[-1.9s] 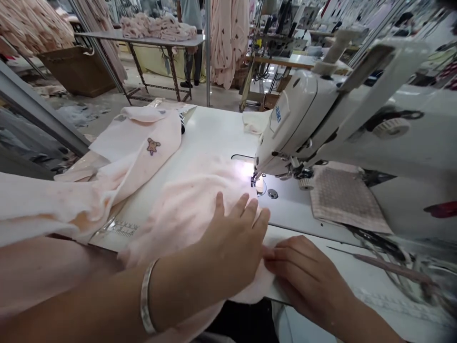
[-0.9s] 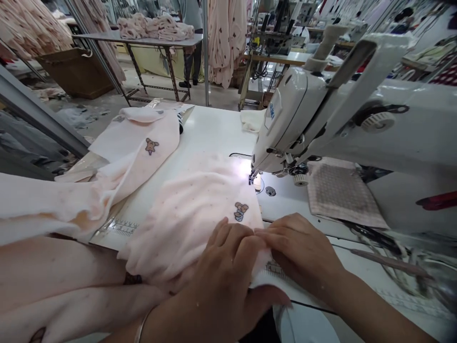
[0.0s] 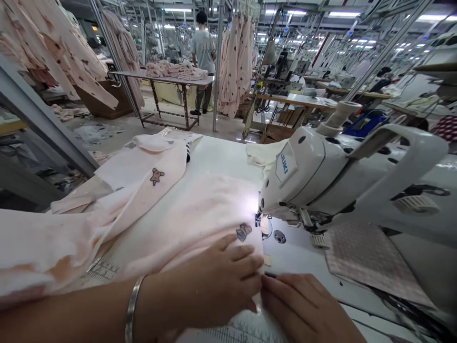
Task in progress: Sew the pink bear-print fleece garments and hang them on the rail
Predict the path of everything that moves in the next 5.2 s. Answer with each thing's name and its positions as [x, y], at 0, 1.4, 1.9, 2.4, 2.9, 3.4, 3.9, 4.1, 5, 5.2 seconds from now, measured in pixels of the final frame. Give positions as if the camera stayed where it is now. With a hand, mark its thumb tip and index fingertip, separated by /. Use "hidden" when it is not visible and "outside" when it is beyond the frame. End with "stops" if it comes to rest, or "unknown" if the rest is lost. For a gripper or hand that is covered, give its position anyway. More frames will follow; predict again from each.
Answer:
pink bear-print fleece garment: [200, 224] [168, 335] hidden [177, 293] [180, 308] [184, 310] [188, 325] [183, 248] [198, 217] [202, 205]
left hand: [258, 308]/[259, 282] outside unknown

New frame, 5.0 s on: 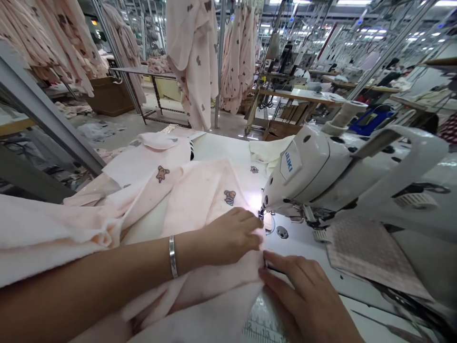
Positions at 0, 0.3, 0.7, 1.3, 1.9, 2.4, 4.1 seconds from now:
pink bear-print fleece garment: [204, 214] [207, 203] [219, 240] [188, 228] [162, 225] [179, 219] [187, 228]
left hand: [258, 246]/[261, 241] [257, 234]/[257, 238] [256, 204]/[257, 201] unknown
right hand: [277, 285]/[261, 275] [277, 272]/[259, 265] [272, 243]/[259, 233] [192, 194]/[193, 178] [265, 294]/[254, 281] [278, 263]/[271, 255] [279, 217]/[283, 214]

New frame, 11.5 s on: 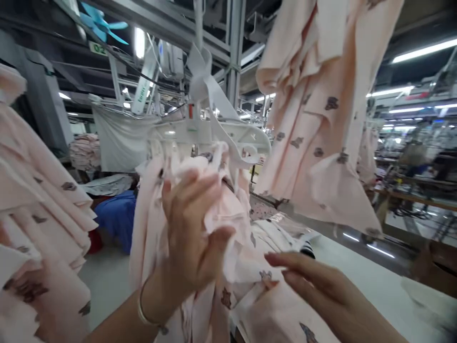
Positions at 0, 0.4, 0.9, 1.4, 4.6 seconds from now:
pink bear-print fleece garment: [275, 305] [275, 305] [275, 305] outside outside
small rounded pink fleece piece: [211, 195] [198, 160] hidden hidden outside
left hand: [229, 230]/[229, 198] [195, 175]/[193, 157] [214, 215]/[215, 197] outside unknown
right hand: [279, 254]/[265, 246] [224, 183]/[199, 178] unknown

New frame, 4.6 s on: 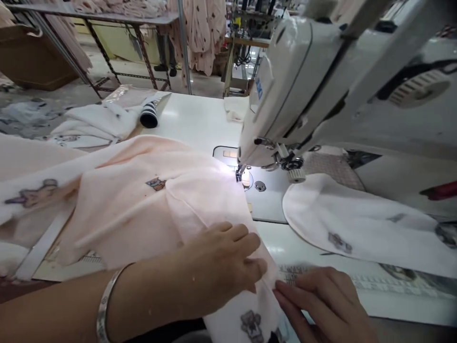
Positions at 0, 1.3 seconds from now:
pink bear-print fleece garment: [132, 210] [151, 219]
left hand: [258, 286]/[258, 270] [228, 192]/[234, 169]
right hand: [286, 293]/[281, 289] [251, 235]/[238, 229]

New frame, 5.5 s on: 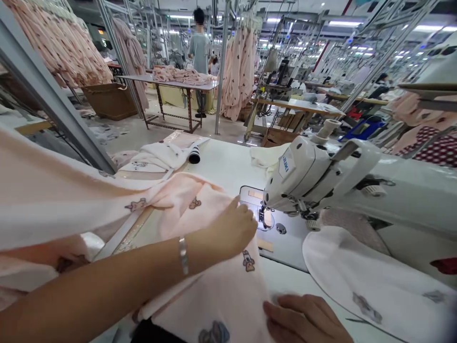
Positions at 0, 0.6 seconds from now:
pink bear-print fleece garment: [204, 276] [213, 275]
left hand: [247, 226]/[250, 228] [266, 251]/[266, 229]

